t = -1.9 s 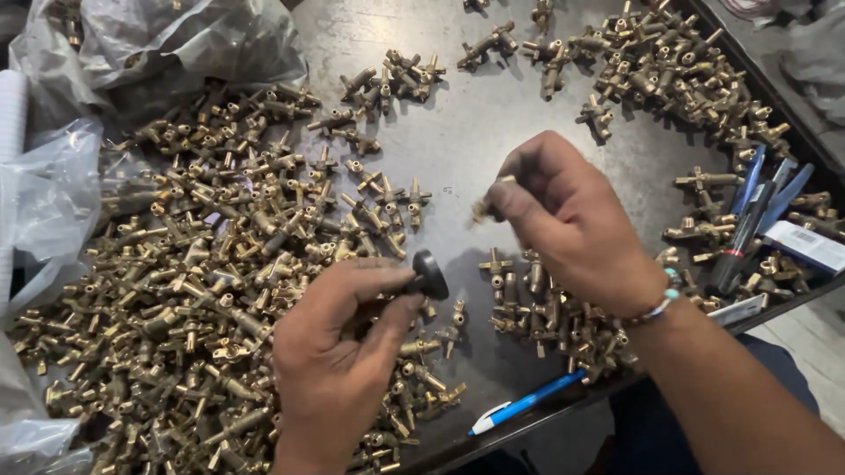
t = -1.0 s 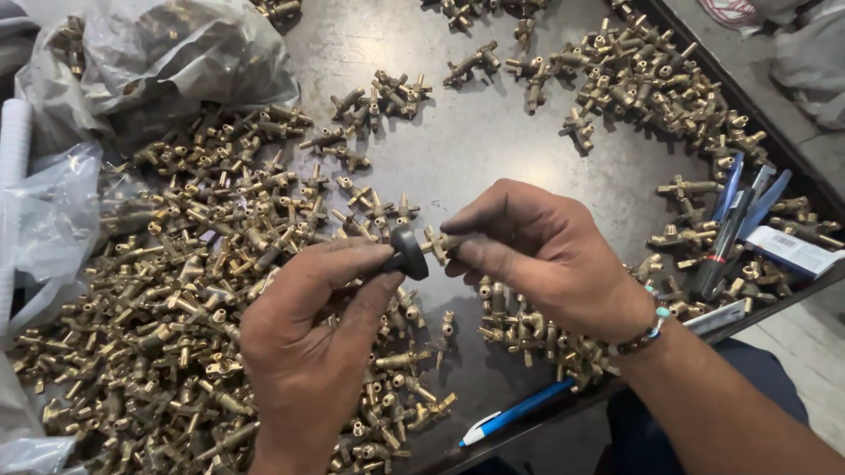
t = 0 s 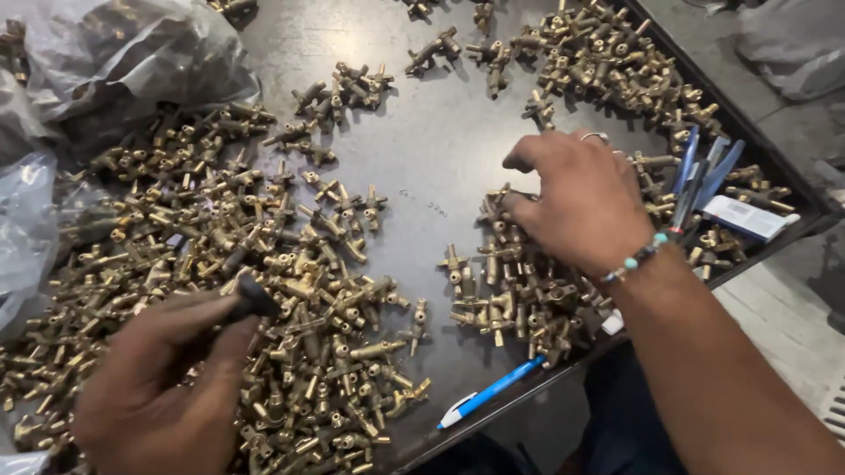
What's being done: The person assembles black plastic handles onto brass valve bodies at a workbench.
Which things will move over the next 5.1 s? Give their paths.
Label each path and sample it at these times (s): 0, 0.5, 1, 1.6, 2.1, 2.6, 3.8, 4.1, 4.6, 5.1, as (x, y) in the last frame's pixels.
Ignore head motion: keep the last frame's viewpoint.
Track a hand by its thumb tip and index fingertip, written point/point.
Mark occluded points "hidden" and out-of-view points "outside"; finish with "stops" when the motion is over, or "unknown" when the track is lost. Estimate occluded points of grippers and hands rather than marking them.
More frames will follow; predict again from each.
black plastic knob handle: (253, 298) (375, 253) (388, 238) (378, 266) (224, 316) (315, 310) (375, 276) (390, 286) (232, 309) (284, 287)
brass valve body: (510, 201) (449, 193) (424, 235) (407, 255) (371, 267) (371, 267) (371, 267) (371, 267) (371, 267) hidden
brass valve body: hidden hidden hidden hidden (446, 256) (437, 254) (406, 269) (418, 276) (387, 296) (387, 296)
brass valve body: hidden hidden hidden hidden hidden hidden hidden hidden (446, 279) (387, 248)
left hand: (246, 324)/(226, 306) (366, 278)/(362, 254) (377, 261)/(367, 235) (361, 290)/(355, 267) (211, 334)/(198, 308) (302, 327)/(292, 305) (358, 290)/(357, 267) (372, 310)/(369, 284) (218, 325)/(203, 294) (266, 307)/(249, 278)
right hand: (500, 204)/(505, 170) (460, 204)/(459, 187) (432, 244)/(421, 230) (411, 248)/(401, 250) (420, 268)/(448, 245) (433, 264)/(438, 249) (398, 255)/(403, 255) (406, 234)/(404, 258) (450, 287)/(449, 274) (409, 252)/(395, 236)

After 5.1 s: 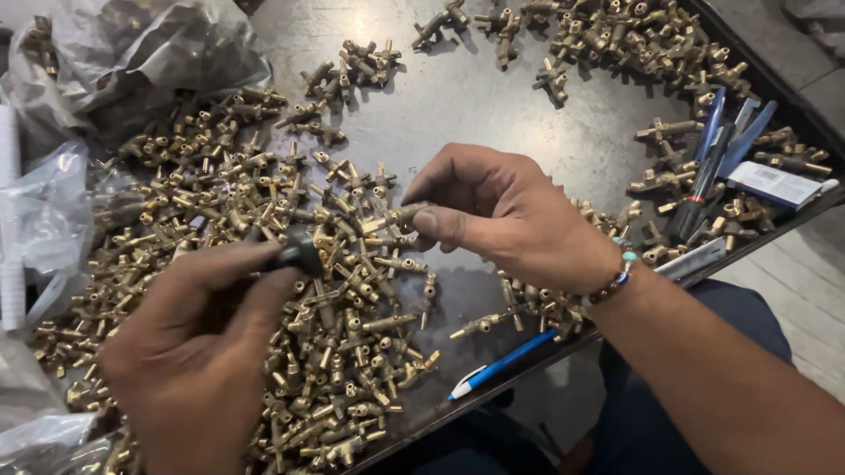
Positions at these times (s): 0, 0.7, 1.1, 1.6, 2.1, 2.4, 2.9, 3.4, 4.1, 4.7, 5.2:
black plastic knob handle: (301, 255) (346, 253) (363, 251) (298, 254) (383, 263) (401, 244) (413, 223) (427, 222) (388, 218) (313, 224) (367, 253)
brass valve body: (401, 218) (377, 241) (399, 237) (387, 233) (387, 233) hidden hidden hidden hidden hidden hidden
brass valve body: hidden hidden hidden (476, 233) (441, 157) (431, 198) (450, 209) (449, 215) (423, 211) (407, 209) hidden
brass valve body: hidden hidden hidden hidden hidden hidden hidden hidden hidden (494, 250) (471, 247)
left hand: (284, 274)/(267, 246) (318, 263)/(322, 247) (346, 277)/(337, 254) (291, 276)/(272, 257) (373, 282)/(360, 259) (390, 267)/(378, 244) (398, 249)/(388, 221) (413, 254)/(412, 226) (373, 231)/(368, 212) (313, 244)/(288, 236) (360, 273)/(345, 254)
right hand: (423, 220)/(409, 205) (399, 252)/(392, 237) (415, 226)/(404, 231) (492, 242)/(459, 227) (444, 174)/(450, 171) (438, 172)/(418, 153) (427, 154)/(445, 198) (427, 161)/(432, 212) (414, 198)/(410, 201) (426, 181)/(424, 196) (480, 260)/(474, 246)

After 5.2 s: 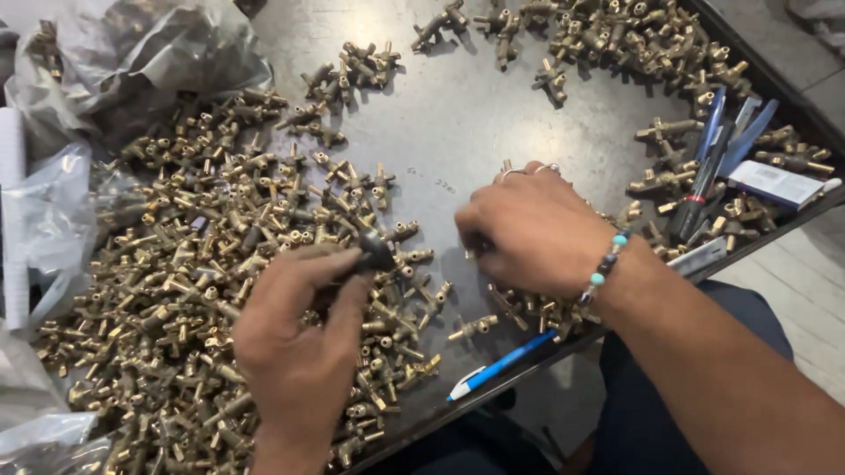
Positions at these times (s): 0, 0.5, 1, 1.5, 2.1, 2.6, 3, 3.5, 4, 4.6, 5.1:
black plastic knob handle: (374, 252) (409, 213) (398, 218) (406, 227) (283, 252) (366, 267) (384, 244) (395, 191) (390, 195) (391, 215) (392, 211)
brass valve body: (478, 247) (433, 188) (423, 205) (430, 213) hidden hidden hidden hidden hidden hidden hidden
brass valve body: hidden hidden hidden hidden (512, 174) (491, 178) (479, 102) (428, 190) (436, 193) (439, 206) (421, 207)
left hand: (366, 272)/(351, 253) (401, 238)/(386, 218) (381, 238)/(371, 218) (390, 249)/(379, 231) (268, 270)/(253, 249) (352, 285)/(341, 264) (369, 268)/(358, 243) (379, 214)/(361, 193) (371, 217)/(359, 192) (372, 218)/(369, 205) (378, 231)/(365, 208)
right hand: (487, 260)/(481, 246) (446, 156)/(449, 180) (430, 186)/(430, 192) (426, 190)/(442, 229) (511, 184)/(520, 156) (496, 194)/(497, 173) (488, 122)/(480, 110) (439, 189)/(424, 198) (441, 213)/(428, 201) (437, 228)/(423, 204) (437, 209)/(416, 214)

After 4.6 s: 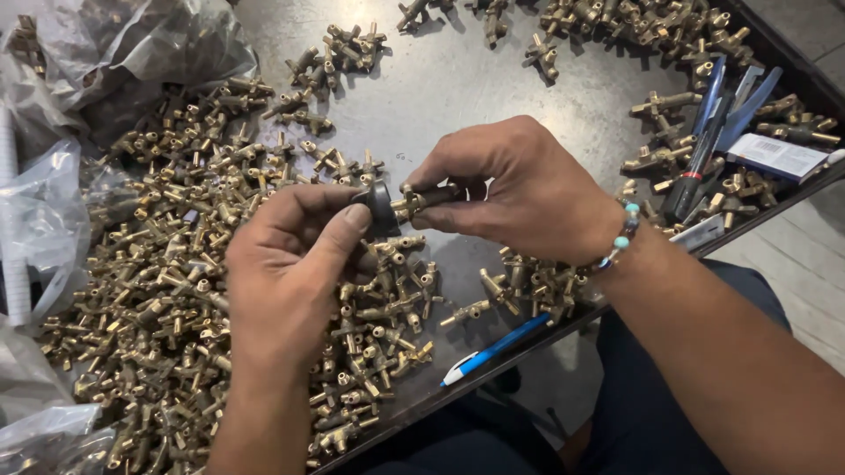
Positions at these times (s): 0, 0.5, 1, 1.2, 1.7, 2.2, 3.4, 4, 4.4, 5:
black plastic knob handle: (378, 210) (375, 206) (363, 219) (361, 219) (364, 218) (339, 243) (363, 226) (378, 227) (281, 249) (380, 264)
brass valve body: (425, 199) (406, 201) (396, 210) (396, 209) (411, 201) hidden hidden hidden hidden hidden
brass valve body: (466, 311) (466, 311) (466, 311) (466, 311) (466, 311) (459, 318) (392, 208) (403, 216) hidden hidden
left hand: (358, 214)/(356, 201) (363, 226)/(347, 203) (339, 228)/(338, 211) (338, 226)/(339, 211) (351, 233)/(343, 217) (330, 259)/(316, 244) (355, 250)/(335, 230) (363, 255)/(355, 231) (279, 265)/(254, 256) (369, 286)/(357, 266)
right hand: (423, 221)/(409, 198) (421, 202)/(402, 208) (401, 230)/(381, 206) (401, 226)/(387, 201) (418, 192)/(422, 219) (469, 327)/(450, 296) (397, 215)/(381, 209) (407, 200)/(409, 224) (419, 286)/(398, 245) (484, 308)/(448, 298)

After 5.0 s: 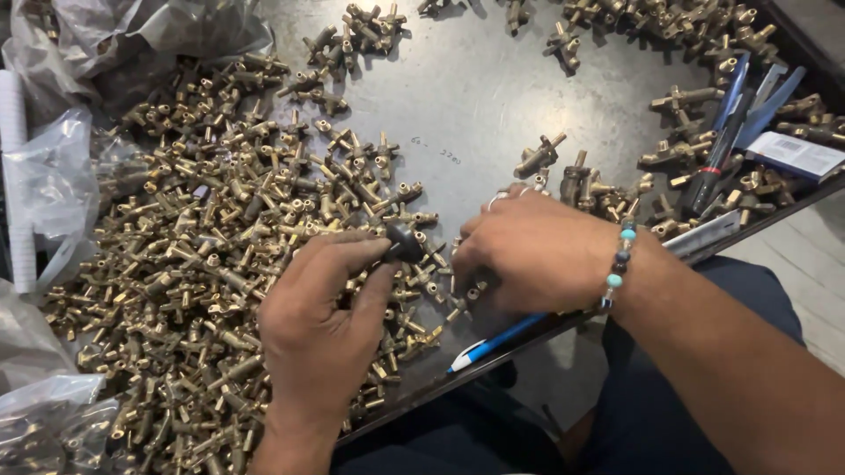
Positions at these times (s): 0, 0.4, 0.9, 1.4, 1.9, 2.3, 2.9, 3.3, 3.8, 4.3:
black plastic knob handle: (401, 243) (400, 237) (392, 225) (414, 201) (405, 188) (394, 203) (368, 218) (311, 238) (389, 229) (398, 207)
brass valve body: hidden (465, 270) (432, 184) (434, 180) (432, 183) (432, 192) (412, 207) hidden hidden hidden
brass valve body: hidden hidden hidden hidden hidden hidden hidden (544, 168) (486, 175) (435, 199)
left hand: (388, 265)/(378, 244) (387, 258)/(376, 240) (382, 247)/(363, 228) (401, 226)/(390, 200) (392, 210)/(376, 189) (373, 218)/(369, 197) (363, 235)/(342, 219) (303, 261)/(284, 244) (377, 252)/(363, 230) (386, 231)/(376, 203)
right hand: (502, 293)/(465, 282) (490, 281)/(461, 268) (459, 178)/(429, 171) (444, 171)/(430, 183) (447, 165)/(439, 191) (436, 207)/(418, 188) (443, 187)/(428, 195) (533, 147)/(546, 130) (496, 187)/(508, 172) (459, 208)/(456, 203)

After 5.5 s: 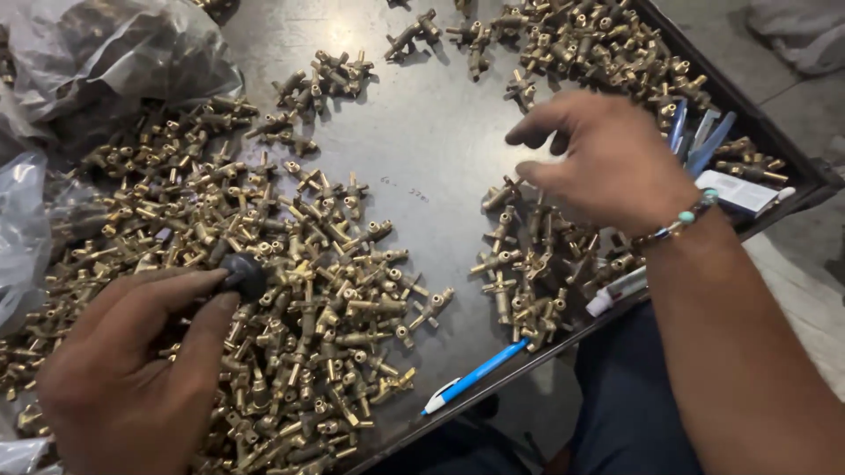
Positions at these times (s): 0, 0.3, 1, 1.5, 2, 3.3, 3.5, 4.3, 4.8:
black plastic knob handle: (242, 276) (218, 269) (378, 243) (369, 229) (366, 249) (375, 260) (368, 235) (356, 248) (270, 256)
brass valve body: (500, 195) (507, 190) (416, 198) (397, 214) (391, 237) (409, 223) hidden hidden hidden
brass valve body: hidden hidden hidden hidden hidden (457, 191) (407, 207) (389, 238) (371, 225)
left hand: (225, 296)/(206, 273) (199, 289)/(179, 269) (365, 264)/(347, 241) (361, 251)/(343, 228) (354, 270)/(341, 246) (363, 283)/(348, 256) (354, 260)/(337, 236) (345, 272)/(338, 246) (264, 279)/(237, 264)
right hand: (526, 159)/(523, 125) (511, 199)/(502, 180) (431, 172)/(425, 174) (412, 188)/(416, 205) (396, 225)/(397, 242) (458, 170)/(462, 176) (421, 199)/(410, 198) (397, 263)/(395, 247) (411, 214)/(385, 171)

